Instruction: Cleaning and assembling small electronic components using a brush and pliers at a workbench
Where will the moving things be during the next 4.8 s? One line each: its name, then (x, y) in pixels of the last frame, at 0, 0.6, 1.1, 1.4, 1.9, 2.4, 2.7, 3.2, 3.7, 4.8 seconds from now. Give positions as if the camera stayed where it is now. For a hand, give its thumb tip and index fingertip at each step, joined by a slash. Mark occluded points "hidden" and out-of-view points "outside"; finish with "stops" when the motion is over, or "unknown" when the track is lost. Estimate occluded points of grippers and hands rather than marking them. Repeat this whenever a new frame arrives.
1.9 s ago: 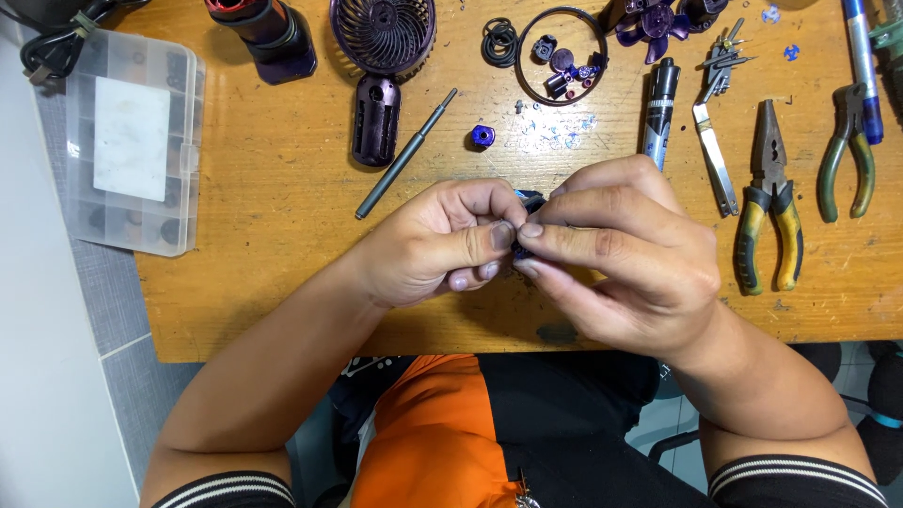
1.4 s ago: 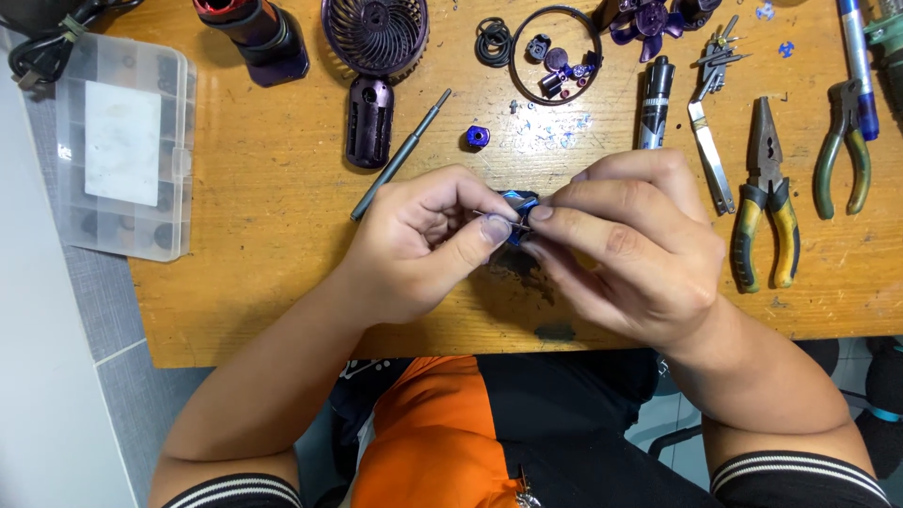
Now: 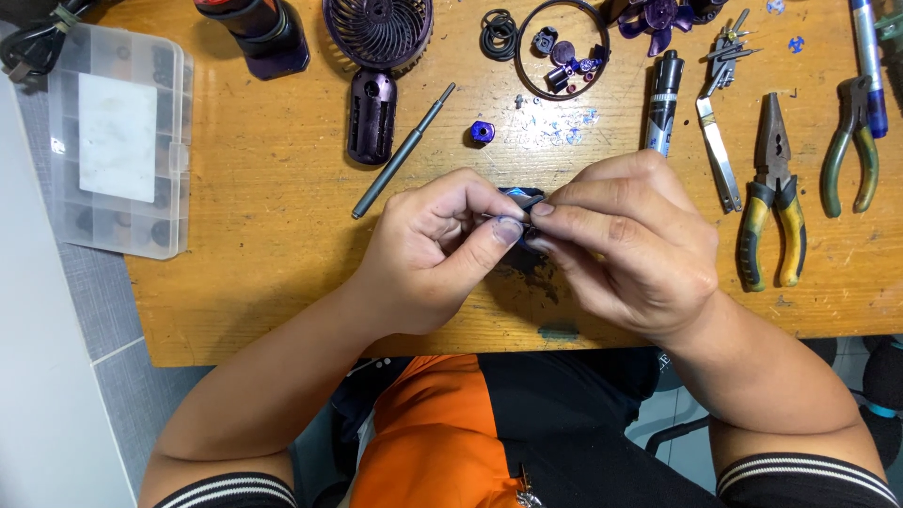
thin metal shaft pin: (516, 223) hidden hidden hidden (529, 234) (529, 230) (528, 233) (534, 256) (544, 204) (528, 222)
small dark round hub: (529, 230) (530, 231) (531, 235) (531, 236) (544, 246) (536, 237) (539, 241) (539, 263) (546, 227) (541, 246)
left hand: (511, 227)/(515, 229) (513, 230)/(517, 232) (515, 235)/(522, 233) (515, 234)/(523, 231) (517, 237)/(523, 234) (518, 223)/(529, 219) (514, 230)/(526, 229) (523, 248)/(532, 240) (524, 231)/(531, 212) (508, 220)/(528, 192)
right hand: (535, 232)/(540, 210) (531, 234)/(536, 213) (531, 240)/(538, 221) (527, 242)/(536, 219) (541, 261)/(541, 216) (536, 245)/(534, 227) (545, 259)/(533, 234) (553, 259)/(543, 258) (560, 225)/(557, 218) (553, 239)/(545, 236)

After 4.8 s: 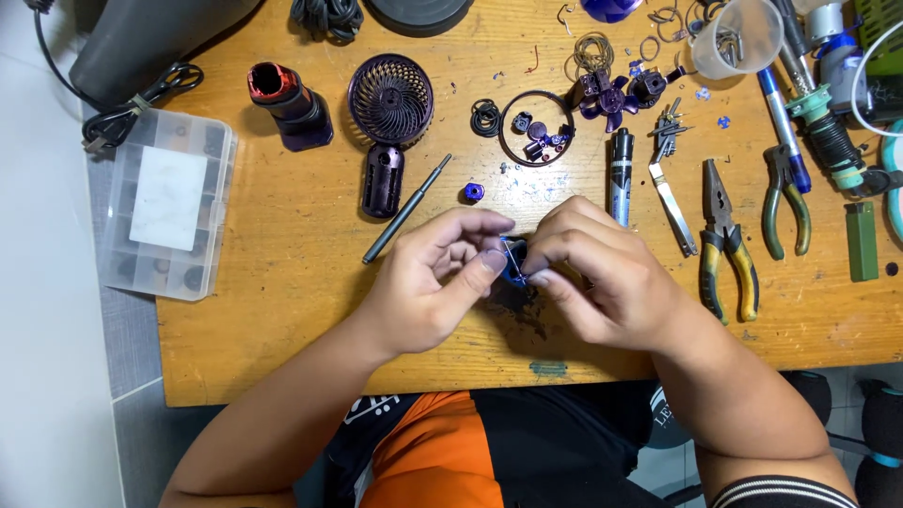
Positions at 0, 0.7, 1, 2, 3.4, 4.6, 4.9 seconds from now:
thin metal shaft pin: (512, 260) (493, 252) (489, 245) (486, 238) (510, 248) (515, 259) (516, 262)
small dark round hub: (523, 279) (502, 255) (497, 249) (497, 237) (515, 255) (519, 269) (520, 272)
small dark purple cylindrical cap: hidden hidden hidden hidden (542, 260) (526, 273) (525, 277)
left hand: (496, 259)/(512, 237) (471, 246)/(481, 245) (467, 240)/(476, 237) (472, 237)/(481, 234) (496, 247)/(502, 247) (508, 256)/(513, 255) (509, 257)/(514, 257)
right hand: (532, 271)/(527, 271) (554, 209)/(556, 189) (555, 225)/(555, 206) (552, 213)/(556, 199) (535, 275)/(549, 247) (513, 288)/(540, 262) (513, 292)/(537, 263)

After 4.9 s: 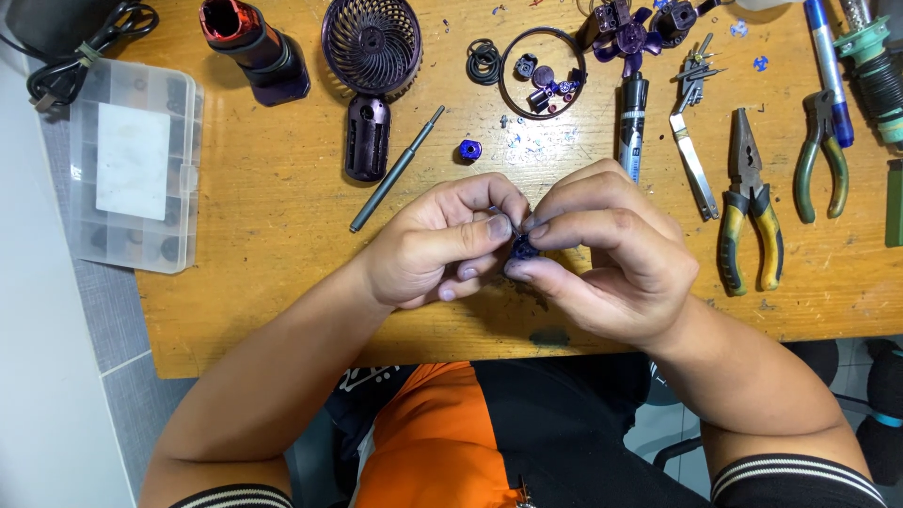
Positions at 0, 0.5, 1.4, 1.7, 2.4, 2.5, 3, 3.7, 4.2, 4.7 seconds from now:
thin metal shaft pin: (515, 231) (515, 238) (511, 237) (513, 236) (514, 211) (516, 212) (513, 215) (493, 223) (499, 224) hidden
small dark purple cylindrical cap: (523, 250) (523, 256) (518, 257) (520, 253) (528, 220) (529, 219) (529, 220) (523, 223) (524, 226) (529, 237)
left hand: (507, 226)/(513, 226) (507, 231)/(512, 232) (502, 227)/(510, 231) (502, 226)/(508, 229) (498, 212)/(503, 211) (501, 215)/(503, 212) (508, 223)/(510, 217) (508, 232)/(506, 224) (507, 226)/(508, 224) (512, 234)/(517, 228)
right hand: (510, 266)/(537, 234) (507, 279)/(541, 239) (514, 264)/(529, 242) (515, 261)/(529, 239) (528, 230)/(540, 205) (530, 230)/(542, 203) (531, 229)/(541, 202) (525, 235)/(531, 209) (523, 234)/(530, 212) (530, 245)/(541, 216)

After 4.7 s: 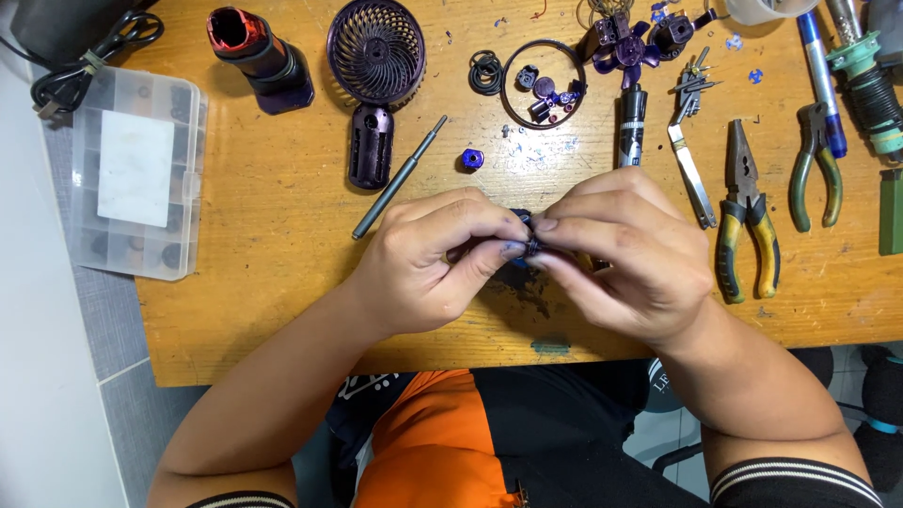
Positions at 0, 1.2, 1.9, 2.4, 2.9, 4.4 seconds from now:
right hand: (533, 253)/(543, 224) (520, 269)/(549, 246) (529, 263)/(551, 240) (527, 268)/(553, 253) (524, 267)/(549, 251) (527, 265)/(538, 232)

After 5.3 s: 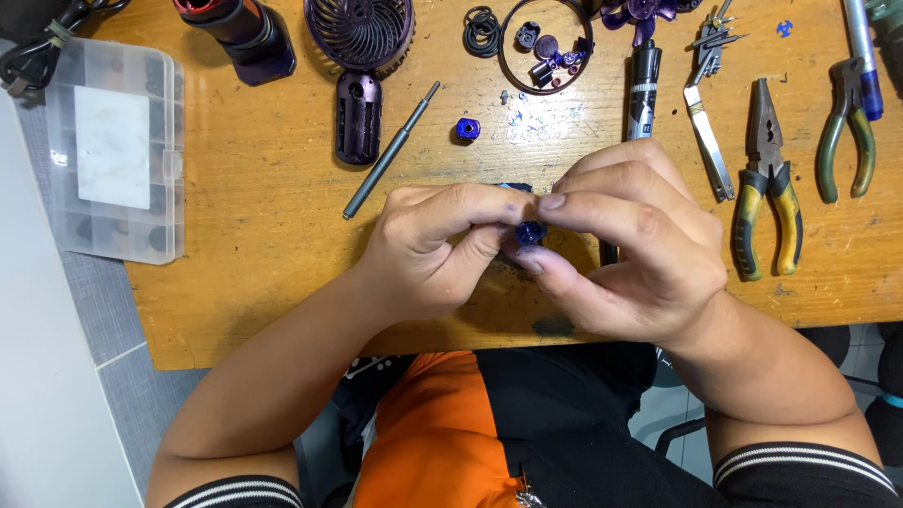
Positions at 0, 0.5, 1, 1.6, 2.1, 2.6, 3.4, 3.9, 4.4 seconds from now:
right hand: (518, 244)/(547, 201) (516, 247)/(542, 206) (523, 242)/(535, 210) (527, 245)/(534, 212) (527, 254)/(540, 212) (524, 247)/(531, 219) (542, 252)/(548, 213) (537, 251)/(534, 218) (536, 249)/(527, 221)

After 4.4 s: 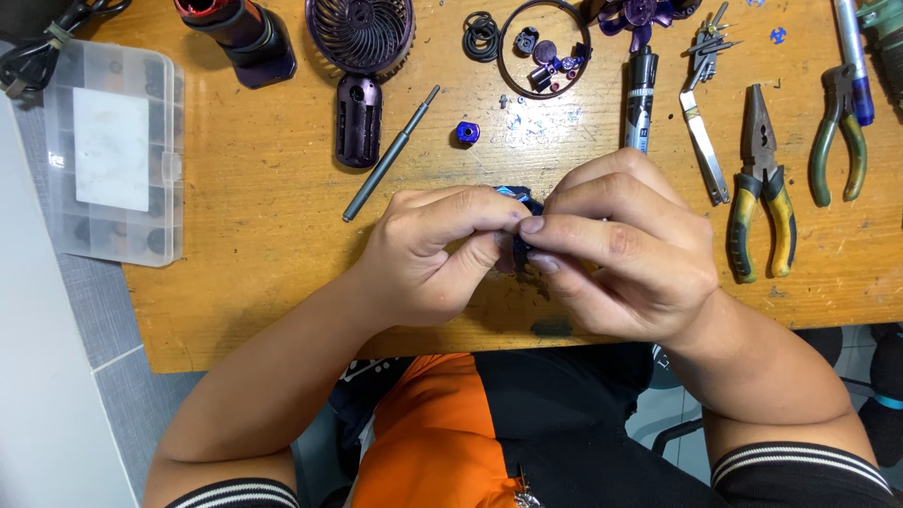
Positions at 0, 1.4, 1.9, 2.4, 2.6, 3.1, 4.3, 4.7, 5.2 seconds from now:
small dark purple cylindrical cap: (521, 246) (524, 245) (512, 216) (493, 195) (494, 195) (499, 196) (519, 207) stops
tiny dark washer: hidden hidden hidden (542, 140) (542, 140) (543, 155) (549, 215) stops
left hand: (511, 228)/(526, 224) (507, 223)/(524, 221) (494, 211)/(509, 205) (484, 192)/(494, 186) (480, 193)/(493, 185) (485, 195)/(496, 185) (501, 198)/(516, 192) stops
right hand: (536, 251)/(528, 223) (536, 256)/(533, 224) (651, 174)/(658, 135) (546, 150)/(556, 126) (543, 170)/(546, 149) (543, 164)/(548, 143) (556, 223)/(558, 210) (539, 231)/(564, 198) (551, 231)/(570, 206)

